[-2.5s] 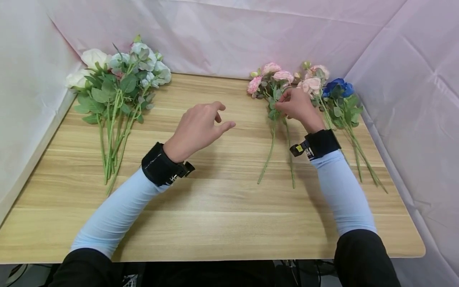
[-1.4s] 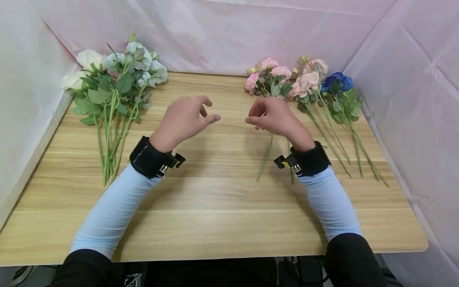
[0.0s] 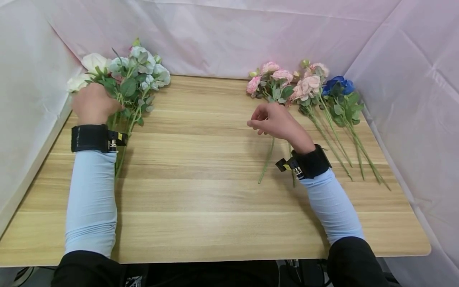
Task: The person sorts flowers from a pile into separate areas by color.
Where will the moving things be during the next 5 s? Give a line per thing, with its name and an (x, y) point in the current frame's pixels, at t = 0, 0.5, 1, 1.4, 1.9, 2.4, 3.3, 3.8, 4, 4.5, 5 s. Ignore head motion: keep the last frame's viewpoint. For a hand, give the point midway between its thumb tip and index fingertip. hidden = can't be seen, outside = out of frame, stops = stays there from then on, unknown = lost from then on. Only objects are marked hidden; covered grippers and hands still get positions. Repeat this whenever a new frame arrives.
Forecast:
pale blue flower stem: (127, 86) (121, 83) (112, 74) (102, 60) (139, 68) (173, 78) (227, 103) (233, 103) (234, 102) stops
left hand: (113, 108) (102, 102) (91, 96) (83, 88) (114, 91) (152, 97) (216, 123) (224, 122) (225, 123) (227, 114) (217, 110)
right hand: (250, 123) (249, 122) (248, 123) (248, 123) (247, 124) (242, 126) (226, 117) (226, 116) (226, 115) (230, 110) (234, 106)

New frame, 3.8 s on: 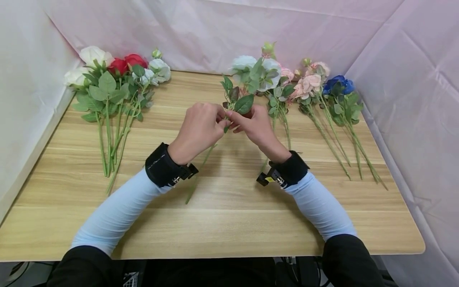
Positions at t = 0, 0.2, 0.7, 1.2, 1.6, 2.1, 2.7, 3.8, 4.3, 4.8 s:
left hand: (226, 120) (227, 121) (228, 111) (219, 107) (218, 107) (218, 108) (217, 109) (179, 108) (127, 106) (130, 111)
right hand: (227, 114) (228, 113) (232, 108) (235, 104) (231, 106) (233, 108) (242, 111) (246, 114) stops

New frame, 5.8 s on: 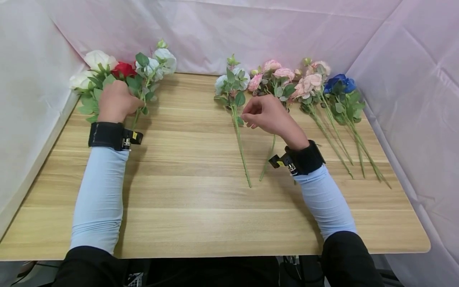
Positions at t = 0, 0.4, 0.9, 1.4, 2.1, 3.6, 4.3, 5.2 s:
pale blue flower stem: (146, 88) (142, 75) (143, 71) (170, 76) (225, 101) (246, 80) (236, 87) (235, 93)
left hand: (135, 104) (130, 96) (135, 92) (163, 94) (215, 118) (218, 100) stops
right hand: (242, 117) (242, 117) (242, 117) (240, 115) (224, 114) (250, 87) (242, 90) (245, 95)

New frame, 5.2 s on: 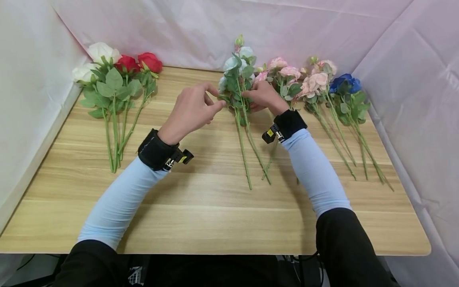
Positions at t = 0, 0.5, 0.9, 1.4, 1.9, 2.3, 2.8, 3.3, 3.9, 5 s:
red rose: (146, 94) (146, 94) (146, 94) (146, 94) (146, 94) (147, 92) (145, 91) (149, 73) (165, 70) (239, 97)
left hand: (221, 99) (221, 101) (225, 106) (196, 103) (138, 104) (135, 104) (138, 105) (138, 93) (148, 92) (224, 120)
right hand: (250, 93) (255, 95) (257, 109) (257, 111) (255, 112) (251, 115) (249, 113) (249, 113) (250, 112) (232, 111)

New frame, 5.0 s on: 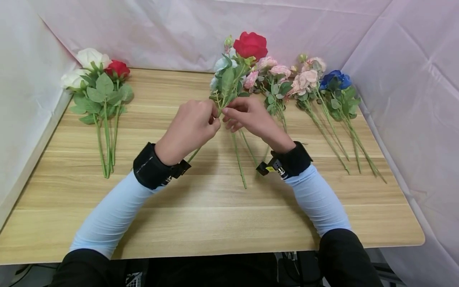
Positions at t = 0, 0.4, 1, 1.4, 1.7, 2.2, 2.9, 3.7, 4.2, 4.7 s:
red rose: (227, 97) (229, 96) (231, 96) (225, 99) (213, 92) (198, 96) (200, 106) stops
left hand: (215, 120) (218, 120) (221, 118) (191, 94) (176, 89) (174, 89) (177, 91) (179, 92) (196, 104) (197, 104)
right hand: (223, 111) (225, 111) (226, 111) (224, 113) (212, 103) (203, 96) (200, 104) (206, 107) (217, 107) (233, 106)

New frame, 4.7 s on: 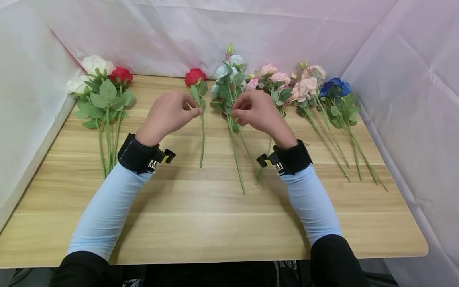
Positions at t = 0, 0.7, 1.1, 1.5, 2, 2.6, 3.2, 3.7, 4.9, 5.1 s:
red rose: (120, 100) (120, 100) (121, 96) (123, 96) (128, 82) (136, 68) (207, 87) (221, 89) (199, 93) (194, 94)
left hand: (197, 109) (120, 103) (114, 110) (116, 112) (117, 102) (132, 91) (203, 109) (215, 113) (167, 101) (166, 101)
right hand: (232, 111) (234, 108) (233, 109) (234, 109) (237, 107) (238, 106) (216, 116) (214, 111) (211, 108) (207, 106)

